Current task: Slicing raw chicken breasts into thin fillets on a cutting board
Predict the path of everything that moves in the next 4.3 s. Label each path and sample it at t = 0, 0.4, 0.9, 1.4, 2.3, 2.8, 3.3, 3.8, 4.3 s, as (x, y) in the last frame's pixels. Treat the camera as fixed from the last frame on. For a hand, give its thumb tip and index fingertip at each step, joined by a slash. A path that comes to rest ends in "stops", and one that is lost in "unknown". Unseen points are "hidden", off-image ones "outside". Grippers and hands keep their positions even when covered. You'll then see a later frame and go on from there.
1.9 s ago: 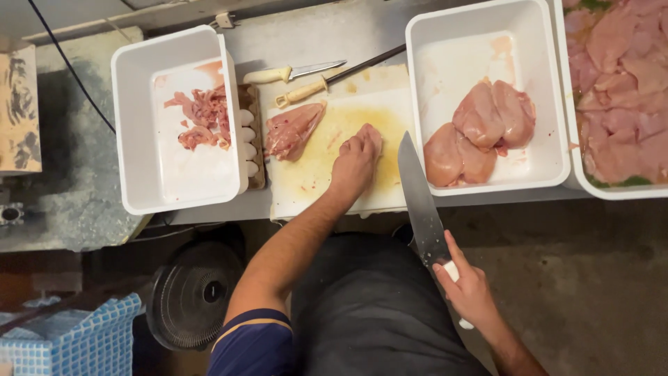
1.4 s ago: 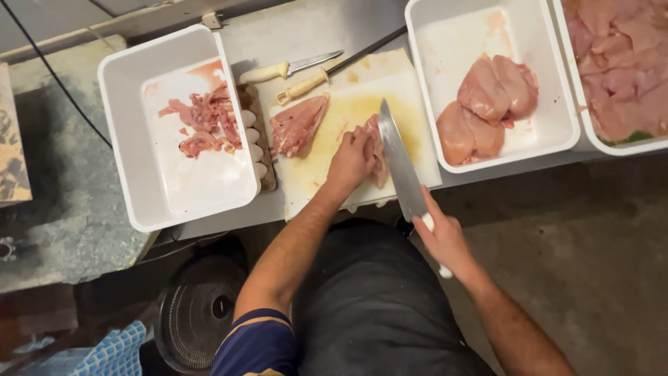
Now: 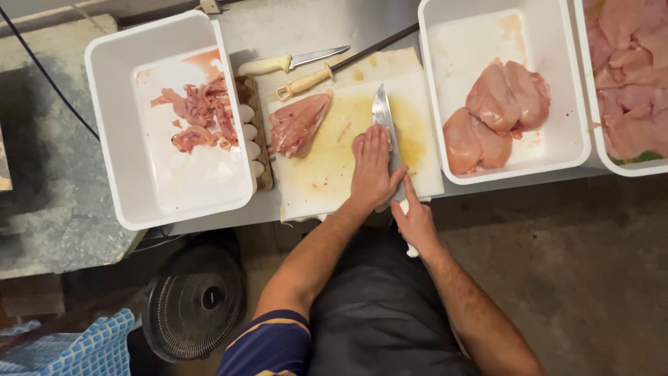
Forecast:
large white-handled chef's knife: (395, 172) (395, 200) (405, 227) (419, 218) (387, 240) (423, 230) (472, 229) (473, 227) (410, 173)
raw chicken breast: (373, 155) (373, 155) (373, 155) (370, 158) (375, 153) (375, 153) (379, 161) (374, 173) (375, 165)
tapered raw chicken piece: hidden hidden hidden hidden (337, 156) (322, 170) stops
left hand: (409, 167)/(385, 132) (410, 164)/(387, 132) (393, 154)/(384, 131) (339, 152)/(341, 154) (329, 150)/(332, 152) (304, 193)/(297, 169) (385, 142)/(390, 131) (376, 148)/(389, 154) (376, 157)/(381, 139)
right hand: (395, 203)/(406, 176) (400, 223)/(407, 189) (420, 259)/(417, 223) (430, 255)/(434, 217) (394, 286)/(401, 250) (430, 277)/(443, 240) (474, 279)/(493, 244) (472, 279)/(495, 247) (414, 208)/(426, 178)

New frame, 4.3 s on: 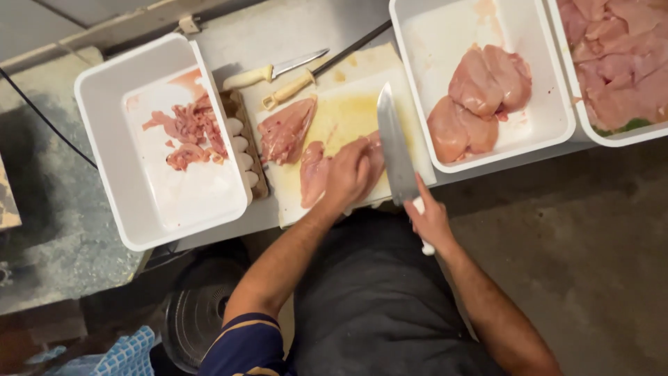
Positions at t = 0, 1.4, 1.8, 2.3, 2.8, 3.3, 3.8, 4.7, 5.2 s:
large white-handled chef's knife: (401, 169) (389, 198) (390, 219) (429, 261) (384, 212) (361, 186) (403, 237) (442, 220) (411, 200)
thin raw chicken fillet: hidden hidden hidden hidden hidden (333, 168) (356, 104) stops
left hand: (365, 158)/(368, 139) (402, 184)/(382, 145) (389, 172)/(381, 144) (351, 159)/(357, 151) (327, 159)/(328, 151) (319, 161)/(320, 150) (344, 104)/(344, 88) (362, 180)/(371, 173) (365, 144)/(372, 129)
right hand: (408, 204)/(417, 173) (397, 227)/(401, 193) (401, 246)/(402, 213) (450, 292)/(448, 257) (395, 243)/(398, 209) (365, 215)/(371, 181) (410, 276)/(423, 242) (447, 264)/(461, 229) (418, 233)/(427, 202)

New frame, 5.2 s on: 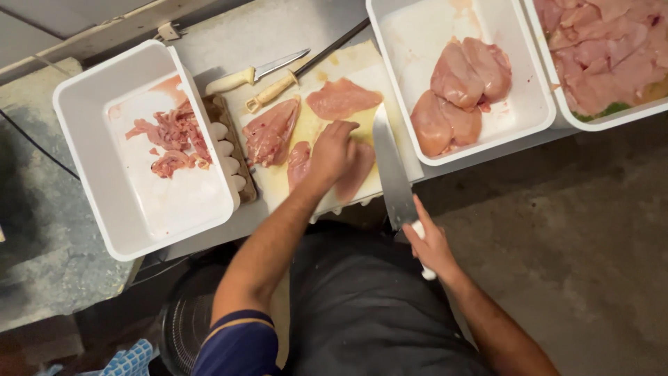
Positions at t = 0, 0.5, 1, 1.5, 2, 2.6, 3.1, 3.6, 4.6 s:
large white-handled chef's knife: (399, 194) (389, 154) (382, 167) (374, 200) (381, 233) (381, 208) (362, 206) (379, 249) (394, 202)
thin raw chicken fillet: hidden hidden hidden hidden hidden hidden hidden (321, 145) (341, 97)
left hand: (351, 141)/(357, 126) (387, 186)/(366, 148) (389, 188)/(367, 147) (391, 188)/(370, 146) (376, 172)/(368, 146) (325, 162)/(326, 157) (328, 157)/(329, 148) (309, 145)/(315, 137) (259, 153)/(264, 125)
right hand: (407, 227)/(415, 196) (393, 184)/(402, 155) (386, 195)/(395, 168) (377, 226)/(385, 196) (391, 262)/(393, 230) (388, 242)/(394, 211) (368, 236)/(374, 204) (389, 284)/(394, 250) (405, 240)/(413, 201)

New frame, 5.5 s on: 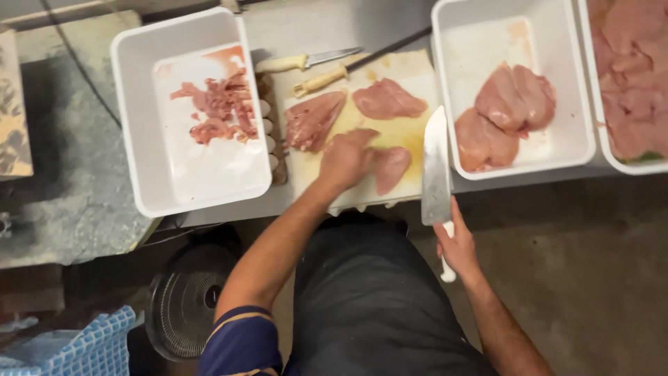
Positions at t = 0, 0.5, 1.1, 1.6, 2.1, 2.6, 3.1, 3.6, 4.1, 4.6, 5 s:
large white-handled chef's knife: (437, 195) (442, 216) (426, 190) (411, 189) (399, 202) (391, 227) (411, 250) (423, 269) (451, 261) (469, 252) (489, 256)
raw chicken breast: (389, 168) (391, 171) (401, 158) (401, 158) (401, 158) (401, 158) (399, 160) (402, 161) (404, 159) (407, 124) (407, 115)
thin raw chicken fillet: (388, 101) (388, 101) (388, 101) (388, 101) (388, 101) (388, 101) (388, 101) (388, 101) (388, 101) (388, 101) (407, 109)
thin raw chicken fillet: (386, 98) (386, 98) (386, 98) (386, 98) (386, 98) (386, 98) (386, 98) (386, 98) (386, 98) (386, 98) (403, 109)
left hand: (372, 152)/(376, 133) (395, 168)/(405, 163) (384, 174)/(376, 169) (413, 186)/(398, 146) (415, 190)/(398, 146) (408, 178)/(397, 145) (386, 154)/(378, 158) (391, 183)/(393, 176) (390, 184)/(404, 167) (400, 115)/(404, 115) (406, 116)/(402, 99)
right hand: (439, 224)/(453, 198) (443, 247)/(457, 219) (427, 219)/(439, 192) (407, 215)/(423, 194) (390, 229)/(410, 209) (386, 257)/(403, 230) (411, 278)/(425, 249) (429, 300)/(440, 266) (453, 294)/(467, 262) (472, 287)/(488, 253) (493, 292)/(508, 259)

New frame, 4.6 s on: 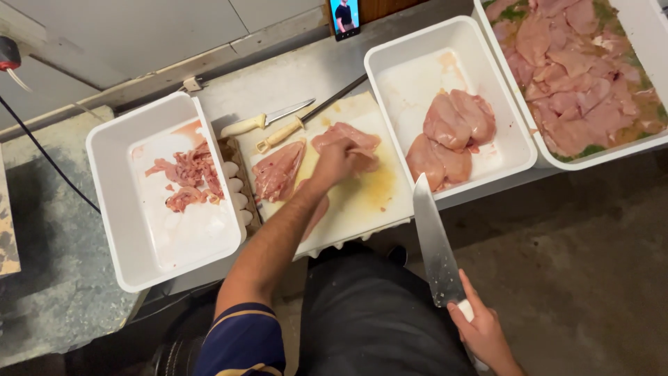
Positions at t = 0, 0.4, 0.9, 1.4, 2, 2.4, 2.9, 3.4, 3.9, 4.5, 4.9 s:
large white-handled chef's knife: (443, 272) (463, 272) (506, 272) (534, 281) (468, 234) (417, 239) (428, 249) (400, 238) (383, 233) (354, 205) (351, 204)
raw chicken breast: (360, 161) (360, 152) (384, 164) (602, 82) hidden hidden hidden hidden hidden hidden hidden
tapered raw chicken piece: (315, 213) (315, 213) (315, 213) (315, 213) (315, 213) (308, 204) (344, 184) (355, 183) (362, 186) (349, 182) (349, 182)
thin raw chicken fillet: (347, 139) (360, 147) (380, 165) (602, 82) hidden hidden hidden hidden hidden hidden hidden
thin raw chicken fillet: (343, 137) (358, 147) (381, 165) (602, 82) hidden hidden hidden hidden hidden hidden hidden
left hand: (353, 153)/(358, 153) (359, 153)/(354, 138) (377, 162)/(380, 157) (585, 59)/(565, 25) (305, 185)/(300, 174) (301, 210)/(293, 205) (342, 177)/(345, 178) (345, 216)/(344, 209) (357, 168)/(356, 163) (350, 186)/(351, 167) (352, 188)/(352, 167)
right hand: (452, 307)/(461, 270) (473, 309)/(482, 273) (511, 310)/(526, 278) (534, 321)/(554, 291) (481, 275)/(488, 236) (436, 278)/(436, 238) (439, 291)/(447, 251) (408, 271)/(417, 236) (383, 263)/(397, 234) (354, 232)/(366, 201) (352, 234)/(362, 203)

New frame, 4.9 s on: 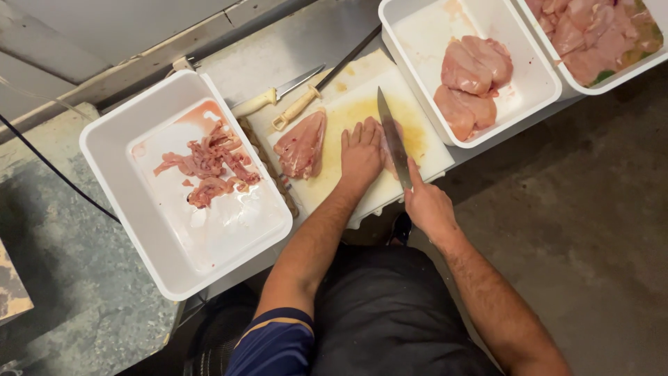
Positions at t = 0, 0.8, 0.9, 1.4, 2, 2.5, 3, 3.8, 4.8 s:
large white-handled chef's knife: (401, 162) (423, 223) (426, 232) (482, 265) (510, 252) (558, 257) (566, 254) (507, 239) (418, 171)
small raw chicken slice: hidden (397, 151) (397, 151) (406, 151) (420, 85) (634, 14) hidden hidden hidden
left hand: (383, 150)/(379, 129) (385, 144)/(381, 124) (385, 142)/(382, 129) (405, 175)/(406, 154) (418, 88)/(420, 94) (647, 5)/(648, 11) (506, 20)/(513, 5) (396, 169)/(380, 139) (373, 124)/(375, 115)
right hand: (408, 192)/(410, 159) (438, 265)/(437, 227) (442, 273)/(440, 233) (501, 297)/(496, 254) (529, 281)/(516, 237) (573, 288)/(573, 250) (587, 282)/(578, 246) (536, 264)/(516, 227) (429, 197)/(431, 170)

